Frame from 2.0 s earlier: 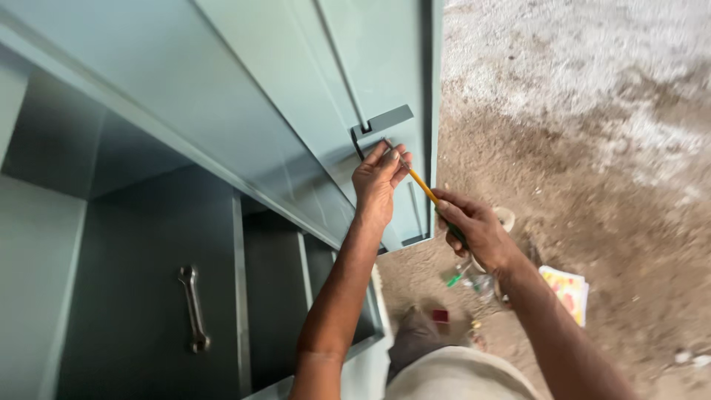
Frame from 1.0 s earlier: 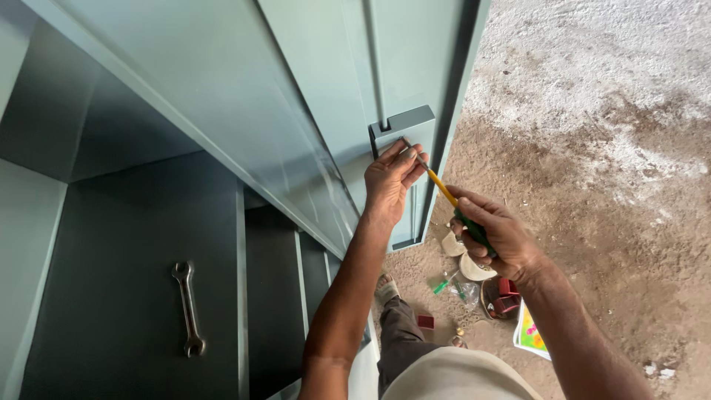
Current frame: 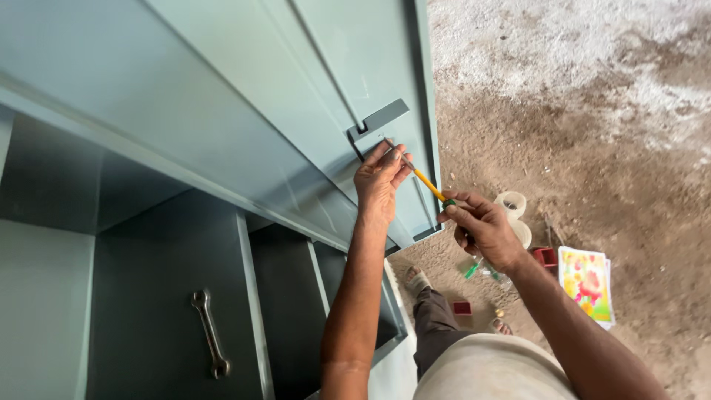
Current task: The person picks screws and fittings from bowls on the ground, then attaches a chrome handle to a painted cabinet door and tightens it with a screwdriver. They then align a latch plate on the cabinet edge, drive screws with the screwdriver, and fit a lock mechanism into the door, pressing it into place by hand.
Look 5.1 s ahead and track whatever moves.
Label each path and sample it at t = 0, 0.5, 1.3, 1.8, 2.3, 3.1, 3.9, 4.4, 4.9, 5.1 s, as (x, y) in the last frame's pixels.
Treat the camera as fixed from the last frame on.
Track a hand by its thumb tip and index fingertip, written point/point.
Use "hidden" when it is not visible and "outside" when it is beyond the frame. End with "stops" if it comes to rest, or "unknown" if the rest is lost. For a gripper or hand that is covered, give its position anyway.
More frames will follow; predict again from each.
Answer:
yellow and green screwdriver: (431, 188) (428, 186) (418, 179) (418, 181) (421, 186) (429, 183) (428, 181) (429, 186) (416, 196) (416, 194)
left hand: (397, 154)/(391, 141) (392, 153)/(387, 140) (401, 158)/(403, 150) (394, 154)/(395, 150) (389, 147)/(392, 144) (398, 137)/(405, 134) (393, 136)/(399, 134) (413, 152)/(414, 151) (410, 163)/(413, 160) (402, 162)/(410, 152)
right hand: (454, 209)/(445, 196) (447, 212)/(441, 195) (432, 213)/(424, 181) (432, 216)/(426, 192) (432, 221)/(426, 195) (447, 206)/(432, 195) (442, 210)/(443, 190) (437, 211)/(438, 194) (430, 236)/(429, 220) (443, 229)/(429, 219)

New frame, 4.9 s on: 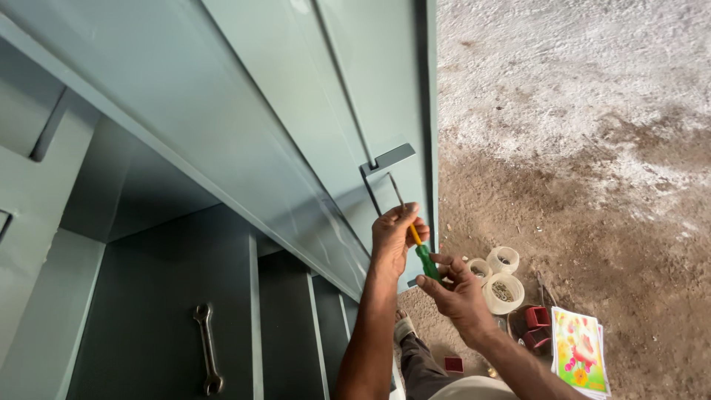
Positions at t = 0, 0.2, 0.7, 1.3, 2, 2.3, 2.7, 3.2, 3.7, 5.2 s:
yellow and green screwdriver: (417, 237) (417, 235) (434, 262) (426, 268) (421, 269) (419, 262) (419, 262) (416, 268) (417, 266) (414, 263)
left hand: (413, 206)/(416, 204) (406, 205)/(413, 197) (403, 220)/(401, 212) (407, 223)/(407, 217) (406, 221)/(407, 216) (406, 223)/(407, 219) (414, 238)/(415, 234) (412, 238)/(414, 236) (414, 238)/(415, 235) (409, 230)/(412, 232)
right hand: (428, 275)/(427, 260) (440, 269)/(428, 260) (452, 283)/(446, 282) (438, 288)/(432, 282) (427, 289)/(427, 280) (425, 275)/(421, 264) (418, 282)/(420, 263) (424, 280)/(417, 269) (424, 278)/(418, 266) (419, 285)/(421, 271)

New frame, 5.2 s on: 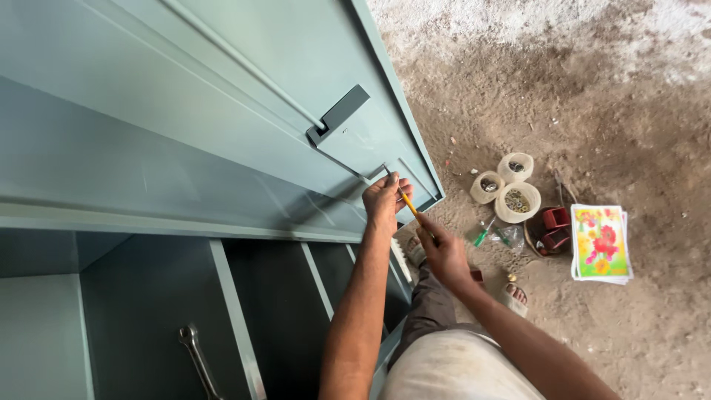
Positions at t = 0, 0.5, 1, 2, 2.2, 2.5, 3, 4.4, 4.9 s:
yellow and green screwdriver: (410, 206) (416, 210) (412, 210) (410, 208) (415, 210) (412, 211) (410, 217) (420, 219) (411, 225)
left hand: (398, 170)/(403, 171) (399, 169)/(396, 159) (394, 168)/(398, 164) (394, 167)/(400, 167) (394, 164)/(401, 165) (396, 163)/(402, 164) (409, 182)/(408, 191) (389, 158)/(396, 154) (386, 156)/(391, 156)
right hand: (419, 229)/(420, 212) (433, 223)/(422, 217) (428, 226)/(419, 215) (417, 232)/(416, 215) (438, 228)/(425, 215) (422, 232)/(426, 215) (410, 233)/(411, 220) (396, 192)/(395, 195) (377, 190)/(376, 190)

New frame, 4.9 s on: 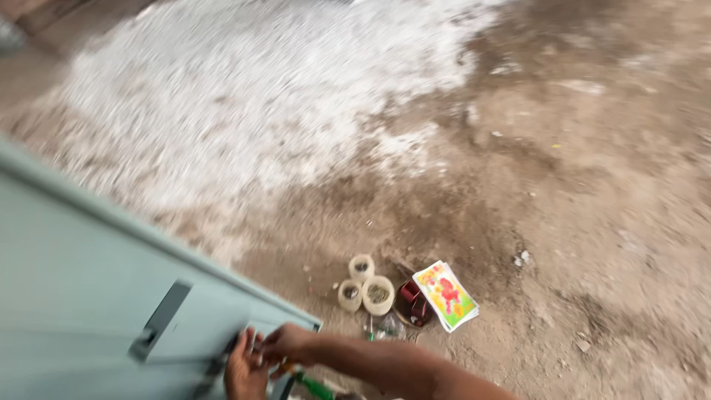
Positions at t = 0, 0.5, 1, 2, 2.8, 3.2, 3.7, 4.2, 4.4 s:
yellow and green screwdriver: (291, 370) (316, 352) (254, 299) (356, 360) (367, 323) (354, 317) (351, 318) (326, 345) (289, 320)
left hand: (241, 318)/(247, 315) (244, 310)/(250, 297) (231, 308)/(243, 303) (237, 314)/(247, 306) (234, 319)/(243, 307) (233, 312)/(248, 301) (209, 397)/(215, 387) outside (225, 363)/(212, 353)
right hand: (243, 356)/(243, 356) (259, 331)/(266, 332) (196, 298)/(207, 294) (367, 376)/(356, 366) (379, 336)/(372, 331) (372, 333)/(365, 328) (374, 332)/(359, 324) (349, 348)/(340, 345) (315, 334)/(303, 319)

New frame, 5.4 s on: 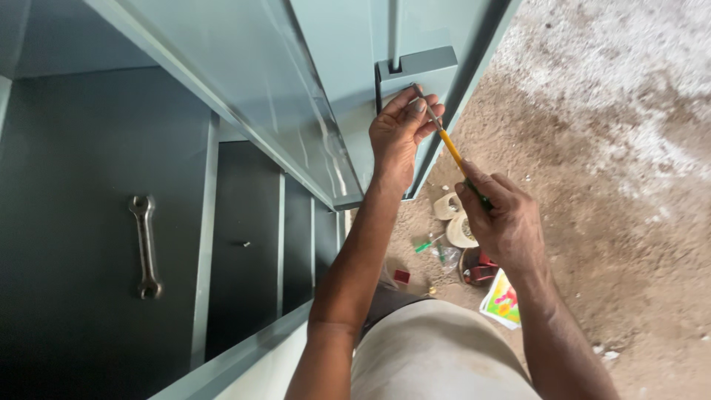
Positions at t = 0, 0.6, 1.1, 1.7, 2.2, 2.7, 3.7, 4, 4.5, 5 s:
yellow and green screwdriver: (454, 153) (458, 148) (461, 149) (452, 154) (446, 160) (449, 156) (444, 166) (450, 158) (470, 163) (390, 143)
left hand: (422, 103)/(421, 90) (433, 108)/(433, 92) (438, 108)/(426, 84) (427, 98)/(430, 83) (418, 103)/(423, 87) (421, 99)/(425, 84) (424, 107)/(432, 98) (413, 97)/(418, 93) (414, 74)/(420, 77) (397, 134)/(414, 129)
right hand: (460, 190)/(465, 164) (469, 184)/(472, 160) (469, 181)/(474, 158) (460, 185)/(465, 162) (458, 195)/(457, 169) (462, 190)/(461, 167) (458, 201)/(451, 179) (465, 200)/(460, 179) (472, 210)/(483, 186) (433, 185)/(433, 167)

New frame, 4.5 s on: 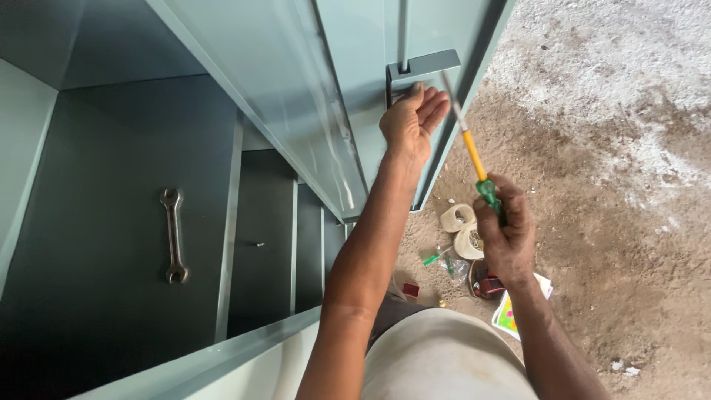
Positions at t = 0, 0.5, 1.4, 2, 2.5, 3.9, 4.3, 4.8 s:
yellow and green screwdriver: (475, 159) (400, 143) (372, 101) stops
small steel screw: (421, 85) (421, 85) (409, 94) (419, 86) (416, 86) (416, 89) (412, 92) (416, 87)
left hand: (420, 82)/(426, 85) (407, 134)/(422, 130) (402, 88)/(390, 101) (400, 88)/(389, 102) (401, 89)/(390, 102) (402, 88)/(393, 99) stops
right hand: (480, 203)/(488, 180) (442, 180)/(441, 164) (419, 89)/(413, 94) (421, 89)/(414, 97) (417, 88)/(416, 92) (421, 86)/(414, 93) (417, 93)/(409, 99) (422, 84)/(416, 93)

